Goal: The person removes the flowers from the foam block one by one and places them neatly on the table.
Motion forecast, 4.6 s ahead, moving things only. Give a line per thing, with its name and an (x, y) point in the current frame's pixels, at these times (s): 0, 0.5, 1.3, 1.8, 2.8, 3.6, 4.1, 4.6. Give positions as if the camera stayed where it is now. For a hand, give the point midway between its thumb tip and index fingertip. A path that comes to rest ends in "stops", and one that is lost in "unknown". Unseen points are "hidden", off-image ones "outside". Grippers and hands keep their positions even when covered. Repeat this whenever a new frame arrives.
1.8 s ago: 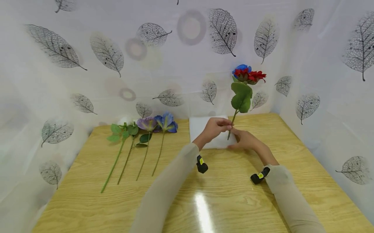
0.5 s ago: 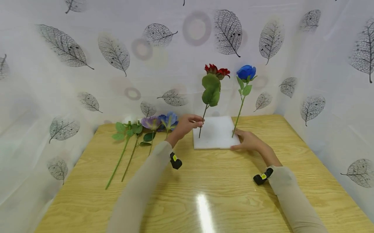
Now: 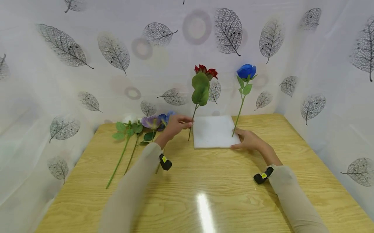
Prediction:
red artificial flower: (199, 99) (193, 105) (185, 115) (183, 119) (182, 128) (180, 132) (179, 135) (179, 137)
left hand: (193, 122) (184, 128) (179, 135) (179, 139) (180, 146) (178, 149) (178, 152) (177, 153)

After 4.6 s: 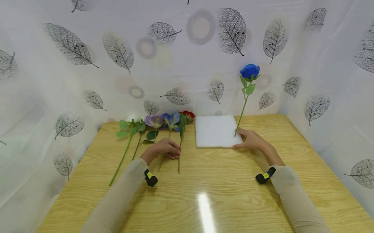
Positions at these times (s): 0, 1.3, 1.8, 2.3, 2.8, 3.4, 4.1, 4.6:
left hand: (180, 152) (179, 146) (186, 139) (210, 132) (225, 125) (235, 124) (239, 124) (240, 126)

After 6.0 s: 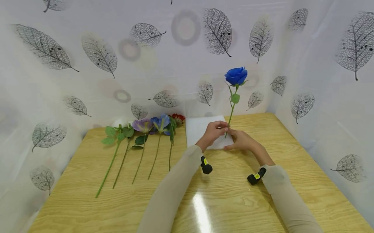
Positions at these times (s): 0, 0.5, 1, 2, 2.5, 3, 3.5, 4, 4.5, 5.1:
blue artificial rose: (234, 100) (233, 98) (230, 92) (208, 93) (191, 96) (170, 100) (143, 105) (123, 116) (109, 128) (102, 138)
left hand: (229, 128) (229, 126) (225, 121) (202, 122) (184, 124) (165, 128) (138, 132) (117, 143) (102, 151) (96, 159)

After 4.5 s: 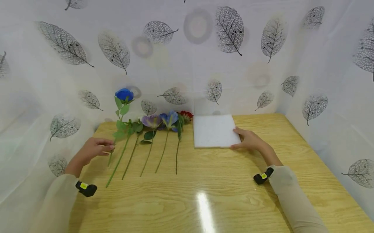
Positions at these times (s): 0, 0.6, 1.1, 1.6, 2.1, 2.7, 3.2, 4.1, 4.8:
blue artificial rose: (120, 122) (113, 132) (111, 138) (112, 141) stops
left hand: (113, 144) (107, 152) (105, 155) (105, 158) stops

